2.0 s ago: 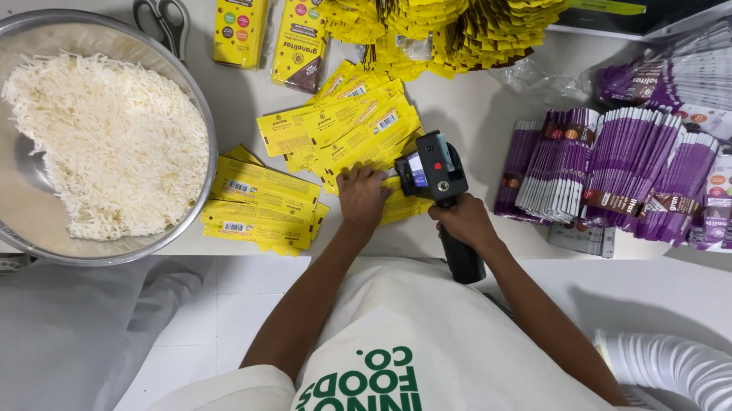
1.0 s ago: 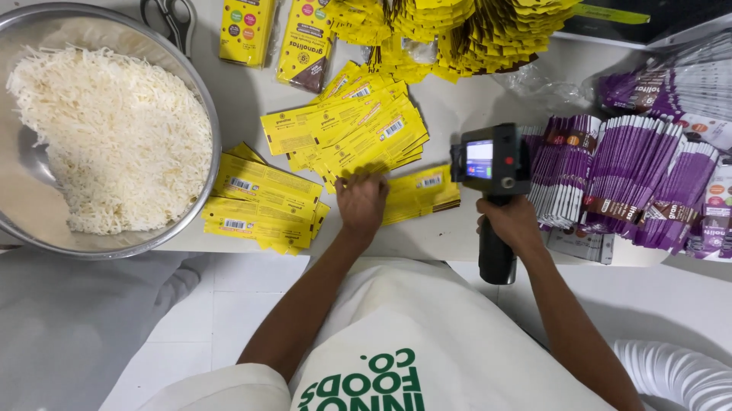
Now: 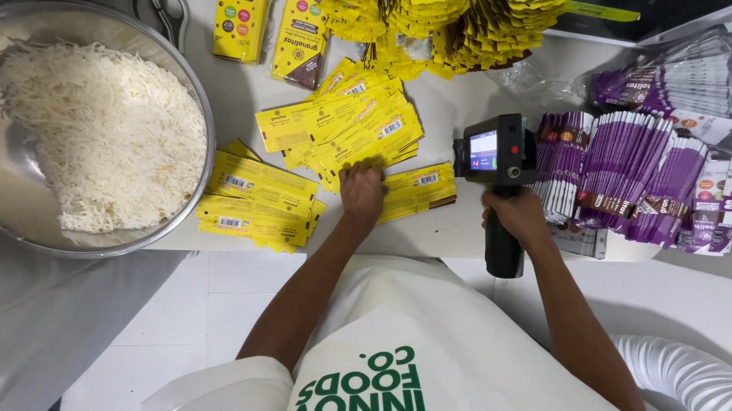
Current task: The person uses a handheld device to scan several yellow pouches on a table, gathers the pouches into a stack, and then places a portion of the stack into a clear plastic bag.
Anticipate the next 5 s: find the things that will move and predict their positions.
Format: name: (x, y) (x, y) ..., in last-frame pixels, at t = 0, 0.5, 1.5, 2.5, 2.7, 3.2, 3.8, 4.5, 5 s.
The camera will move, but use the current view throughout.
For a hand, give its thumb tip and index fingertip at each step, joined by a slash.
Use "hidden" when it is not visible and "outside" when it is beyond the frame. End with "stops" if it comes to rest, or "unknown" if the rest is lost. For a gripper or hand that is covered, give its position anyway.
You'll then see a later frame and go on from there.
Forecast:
black handheld inkjet printer: (500, 162) (456, 174) (437, 175) (476, 167) (488, 168) (465, 170) (447, 178) (447, 176) (498, 177)
yellow pouch: (412, 188) (360, 123) hidden hidden hidden hidden hidden hidden hidden
yellow pouch: hidden hidden hidden (407, 190) (387, 147) (375, 144) hidden hidden hidden
yellow pouch: hidden hidden hidden hidden hidden hidden hidden (398, 193) (389, 150)
left hand: (387, 189)/(383, 182) (379, 179)/(374, 166) (387, 190)/(383, 177) (382, 193)/(380, 187) (357, 163)/(351, 154) (385, 184)/(383, 179) (384, 195)/(380, 187) (385, 193)/(383, 183) (390, 165)/(396, 132)
right hand: (467, 198)/(486, 197) (439, 212)/(448, 219) (428, 213)/(436, 215) (456, 205)/(466, 210) (461, 201)/(474, 208) (450, 205)/(458, 214) (437, 214)/(446, 217) (437, 212)/(444, 215) (468, 209)/(486, 209)

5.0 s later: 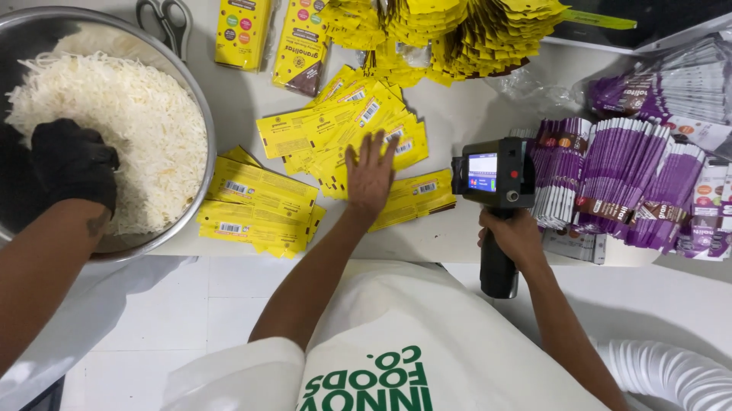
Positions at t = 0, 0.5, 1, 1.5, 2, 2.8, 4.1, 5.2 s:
black handheld inkjet printer: (498, 183) (505, 189) (498, 195) (437, 196) (464, 189) (468, 187) (448, 188) (475, 189)
yellow pouch: (412, 196) (412, 196) (417, 201) (395, 211) (379, 158) hidden hidden hidden
yellow pouch: hidden hidden hidden hidden (405, 209) (377, 156) hidden hidden
left hand: (390, 170)/(395, 138) (374, 145)/(361, 102) (412, 220)/(403, 179) (385, 211)/(380, 201) (368, 189)/(363, 173) (368, 183)/(361, 175) (384, 211)/(380, 199) (353, 187)/(344, 172)
right hand: (467, 214)/(485, 214) (469, 217)/(494, 214) (463, 227)/(483, 227) (428, 233)/(437, 234) (445, 227)/(455, 231) (453, 223)/(461, 222) (436, 225)/(447, 224) (457, 220)/(465, 229)

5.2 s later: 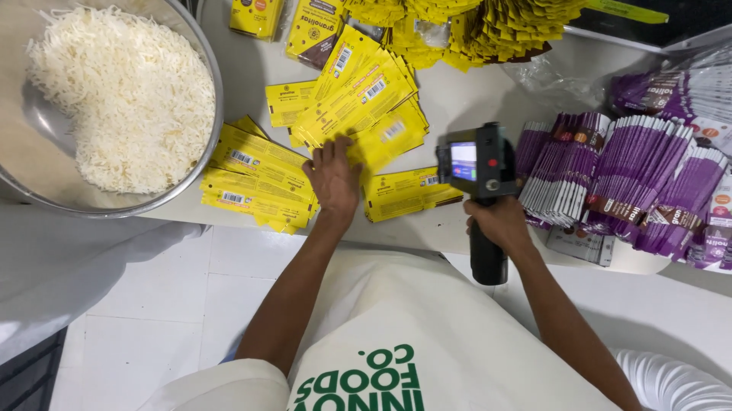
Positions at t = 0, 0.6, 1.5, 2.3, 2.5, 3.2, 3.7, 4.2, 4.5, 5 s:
black handheld inkjet printer: (482, 174) (488, 171) (502, 165) (504, 167) (479, 173) (483, 172) (481, 169) (441, 180) (480, 170) (444, 181)
yellow pouch: (408, 190) (391, 148) (376, 138) hidden hidden hidden hidden hidden hidden hidden
yellow pouch: hidden hidden hidden (416, 175) (381, 135) hidden hidden hidden hidden hidden
yellow pouch: hidden hidden hidden hidden (408, 190) (383, 138) (375, 138) hidden hidden hidden
yellow pouch: hidden hidden hidden hidden hidden (407, 189) (415, 187) (379, 146) (379, 146) hidden
yellow pouch: hidden hidden hidden hidden hidden hidden hidden (400, 193) (412, 189) (378, 138)
left hand: (358, 165)/(350, 147) (363, 165)/(357, 155) (385, 183)/(384, 178) (381, 177)/(382, 176) (361, 160)/(357, 150) (355, 161)/(351, 141) (391, 182)/(388, 179) (389, 196)/(382, 186) (387, 192)/(383, 188) (391, 196)/(385, 187)
right hand: (461, 204)/(468, 215) (462, 202)/(474, 210) (469, 196)/(495, 192) (472, 200)/(493, 197) (462, 209)/(471, 215) (460, 205)/(469, 212) (461, 207)/(471, 209) (433, 217)/(441, 216) (462, 207)/(471, 212) (437, 217)/(444, 219)

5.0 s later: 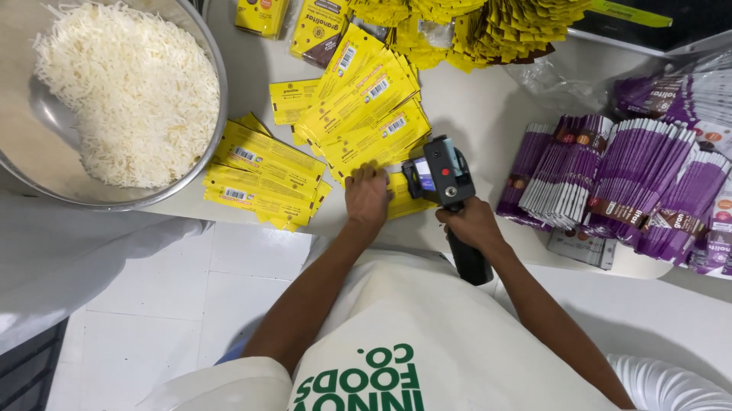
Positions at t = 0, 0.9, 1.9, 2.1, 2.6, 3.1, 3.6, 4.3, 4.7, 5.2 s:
black handheld inkjet printer: (444, 180) (487, 171) (512, 169) (510, 171) (505, 175) (458, 179) (498, 172) (508, 169) (443, 181) (472, 176)
yellow pouch: hidden (412, 181) (383, 137) (383, 137) (383, 137) hidden hidden hidden hidden hidden
yellow pouch: hidden hidden (418, 184) (418, 184) (420, 184) (378, 136) hidden hidden hidden hidden
yellow pouch: hidden hidden hidden hidden hidden (405, 191) (399, 148) hidden hidden hidden
yellow pouch: hidden hidden hidden hidden hidden hidden (412, 188) (408, 157) (381, 137) hidden
left hand: (392, 195)/(385, 186) (385, 183)/(382, 175) (389, 188)/(388, 178) (389, 189)/(390, 176) (391, 187)/(392, 181) (394, 191)/(386, 180) (368, 164)/(362, 155) (380, 164)/(378, 156) (391, 193)/(387, 184) (384, 171)/(379, 160)
right hand: (436, 216)/(443, 218) (462, 204)/(471, 216) (487, 203)/(495, 210) (485, 205)/(496, 208) (475, 207)/(498, 202) (443, 216)/(451, 220) (472, 204)/(484, 211) (477, 200)/(488, 205) (434, 219)/(443, 218) (452, 210)/(462, 215)

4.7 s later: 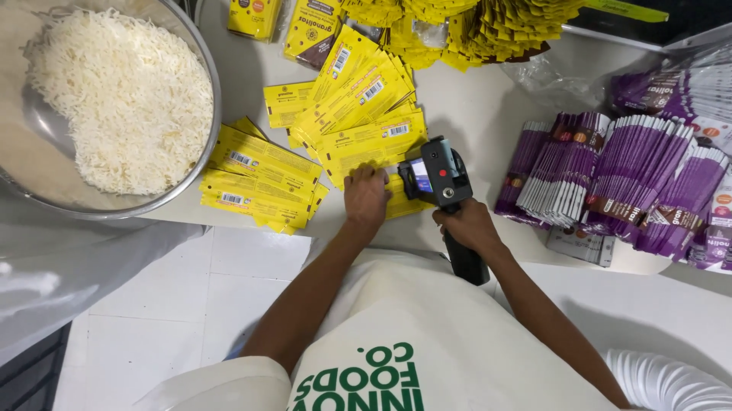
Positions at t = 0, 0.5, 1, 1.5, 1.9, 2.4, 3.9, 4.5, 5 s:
black handheld inkjet printer: (440, 183) (469, 177) (485, 173) (443, 184) (487, 175) (469, 178) (445, 179) (443, 182) (472, 180)
yellow pouch: hidden (404, 192) (412, 184) (385, 149) hidden hidden hidden hidden hidden
yellow pouch: hidden hidden hidden (399, 195) (384, 136) (377, 135) hidden hidden hidden
yellow pouch: hidden hidden hidden hidden hidden hidden (402, 194) (385, 138) hidden
yellow pouch: hidden hidden hidden hidden hidden hidden hidden (400, 196) (384, 138)
left hand: (389, 194)/(385, 185) (381, 173)/(376, 162) (385, 180)/(382, 176) (387, 197)/(383, 188) (359, 160)/(351, 141) (388, 192)/(384, 182) (390, 191)/(384, 180) (389, 196)/(384, 187) (372, 166)/(367, 154)
right hand: (431, 220)/(441, 219) (449, 212)/(459, 216) (458, 207)/(479, 204) (431, 222)/(441, 220) (457, 210)/(475, 214) (454, 213)/(463, 214) (432, 214)/(444, 213) (431, 221)/(440, 223) (455, 213)/(463, 220)

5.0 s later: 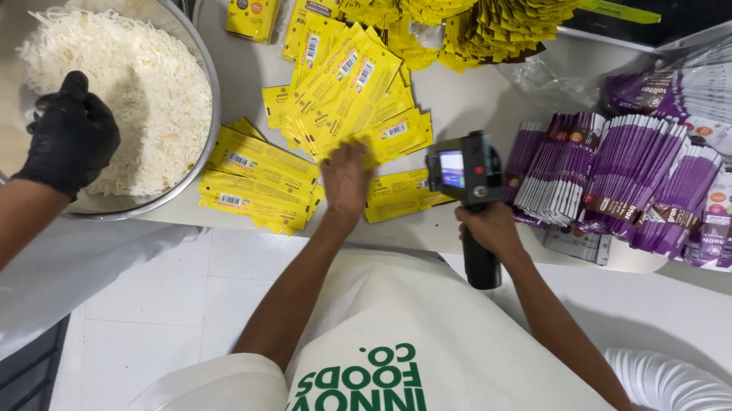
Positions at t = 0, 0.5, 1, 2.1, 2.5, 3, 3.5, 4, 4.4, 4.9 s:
black handheld inkjet printer: (469, 179) (483, 173) (444, 180) (438, 181) (481, 176) (467, 171) (439, 178) (476, 175) (456, 178) (437, 181)
yellow pouch: (403, 192) (408, 179) (378, 144) hidden hidden hidden hidden hidden hidden hidden
yellow pouch: hidden hidden hidden (396, 195) (385, 146) (379, 145) hidden hidden hidden hidden
yellow pouch: hidden hidden hidden hidden (404, 191) (406, 190) (368, 141) hidden hidden hidden
yellow pouch: hidden hidden hidden hidden hidden hidden (396, 194) (383, 137) (376, 141) hidden
left hand: (370, 166)/(364, 155) (378, 180)/(375, 174) (385, 195)/(380, 185) (384, 196)/(379, 185) (352, 163)/(346, 147) (387, 191)/(386, 182) (385, 193)/(380, 182) (368, 161)/(358, 146) (386, 192)/(383, 188) (390, 190)/(384, 177)
right hand: (452, 212)/(460, 220) (461, 206)/(468, 219) (433, 217)/(443, 218) (428, 218)/(438, 219) (459, 209)/(468, 220) (452, 208)/(461, 212) (424, 216)/(435, 218) (455, 209)/(464, 212) (440, 214)/(454, 220) (425, 217)/(435, 218)

